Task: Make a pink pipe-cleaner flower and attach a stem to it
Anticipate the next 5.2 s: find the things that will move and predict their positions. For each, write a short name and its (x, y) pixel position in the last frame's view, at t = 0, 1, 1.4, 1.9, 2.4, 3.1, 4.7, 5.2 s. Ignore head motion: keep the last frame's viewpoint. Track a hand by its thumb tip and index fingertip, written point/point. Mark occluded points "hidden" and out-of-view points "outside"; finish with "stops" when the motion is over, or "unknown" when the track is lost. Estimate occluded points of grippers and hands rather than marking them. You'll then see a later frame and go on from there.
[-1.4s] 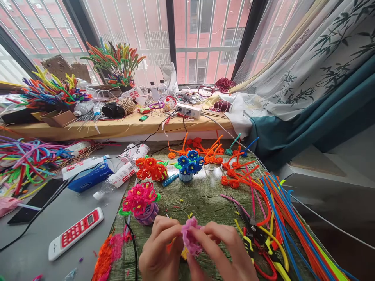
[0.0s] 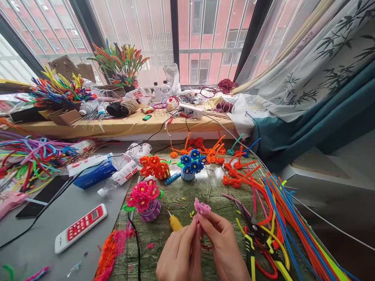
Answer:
pink pipe-cleaner flower: (202, 208) (210, 217) (212, 222) (200, 217) (175, 217) (201, 222) (203, 232) (210, 237)
left hand: (197, 233)/(200, 222) (205, 222)/(203, 230) (207, 223)/(203, 233) (197, 216)/(196, 222) (168, 214)/(171, 227) (198, 217)/(197, 233) unknown
right hand: (197, 214)/(192, 215) (210, 222)/(204, 234) (212, 222)/(208, 239) (202, 215)/(193, 219) (177, 209)/(173, 221) (203, 218)/(195, 223) (200, 226)/(202, 243) (203, 232)/(201, 246)

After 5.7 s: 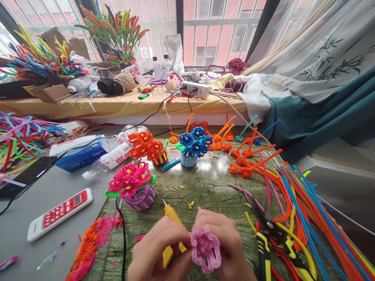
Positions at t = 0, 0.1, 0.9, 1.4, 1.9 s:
pink pipe-cleaner flower: (206, 249) (206, 250) (187, 233) (188, 232) (190, 230)
right hand: (198, 242)/(199, 261) (199, 242)/(202, 264) (205, 250)/(199, 233) (194, 237)/(194, 231) (192, 230)/(195, 230)

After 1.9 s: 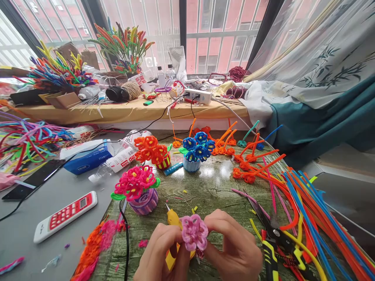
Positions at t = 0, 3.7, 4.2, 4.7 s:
pink pipe-cleaner flower: (194, 233) (222, 237) (216, 237) (219, 239)
right hand: (196, 233)/(199, 233) (211, 231)/(206, 237) (205, 230)/(203, 244) (216, 233)/(204, 237)

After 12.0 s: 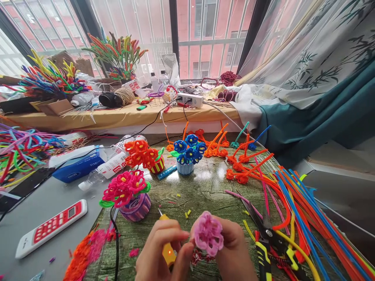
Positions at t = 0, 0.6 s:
pink pipe-cleaner flower: (208, 233) (194, 228)
left hand: (190, 244)/(186, 233) (181, 233)/(184, 226)
right hand: (193, 232)/(193, 249) (189, 234)/(179, 238)

